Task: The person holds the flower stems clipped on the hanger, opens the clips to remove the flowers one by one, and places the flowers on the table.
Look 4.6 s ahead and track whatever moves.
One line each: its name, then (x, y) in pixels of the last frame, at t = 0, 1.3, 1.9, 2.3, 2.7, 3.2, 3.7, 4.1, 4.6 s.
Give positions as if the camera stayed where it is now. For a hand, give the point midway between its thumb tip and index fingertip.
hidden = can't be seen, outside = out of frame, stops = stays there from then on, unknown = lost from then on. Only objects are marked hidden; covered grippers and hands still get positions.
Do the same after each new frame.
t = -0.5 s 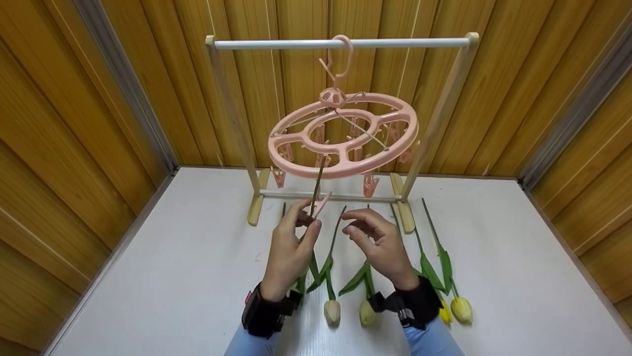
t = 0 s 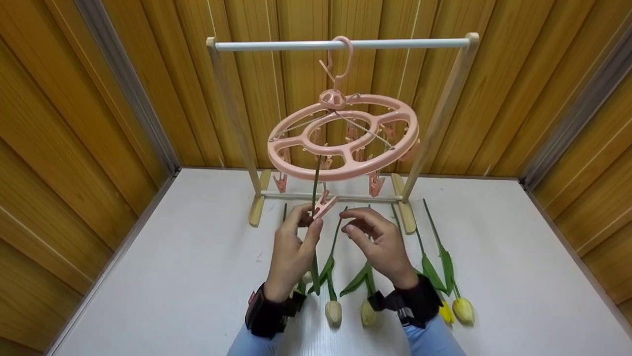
left hand: (327, 215) (324, 214) (323, 225) (322, 233) stops
right hand: (350, 224) (334, 199) (341, 198) stops

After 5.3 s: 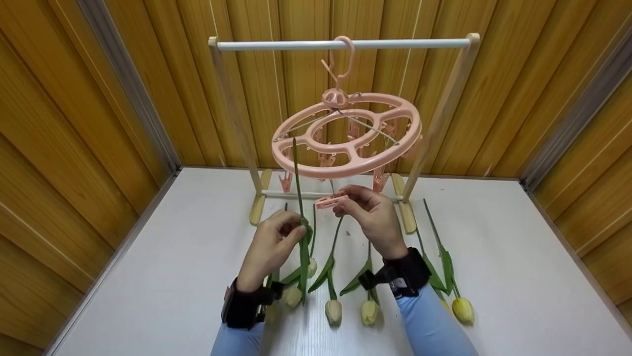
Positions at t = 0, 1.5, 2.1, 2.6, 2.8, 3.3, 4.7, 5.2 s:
pale tulip with green stem: (302, 216) (253, 207) (241, 208) (240, 209) (240, 212) (244, 223) (255, 243) (255, 252)
left hand: (311, 230) (262, 218) (249, 216) (245, 216) (245, 217) (251, 225) (257, 251) (257, 256)
right hand: (345, 200) (348, 196) (352, 200) (357, 221) (358, 225) (359, 224) (347, 230) (347, 231)

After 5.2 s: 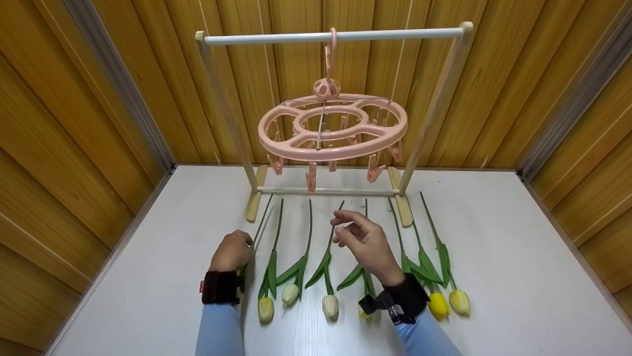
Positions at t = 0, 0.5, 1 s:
right hand: (342, 226) (337, 229) (331, 236)

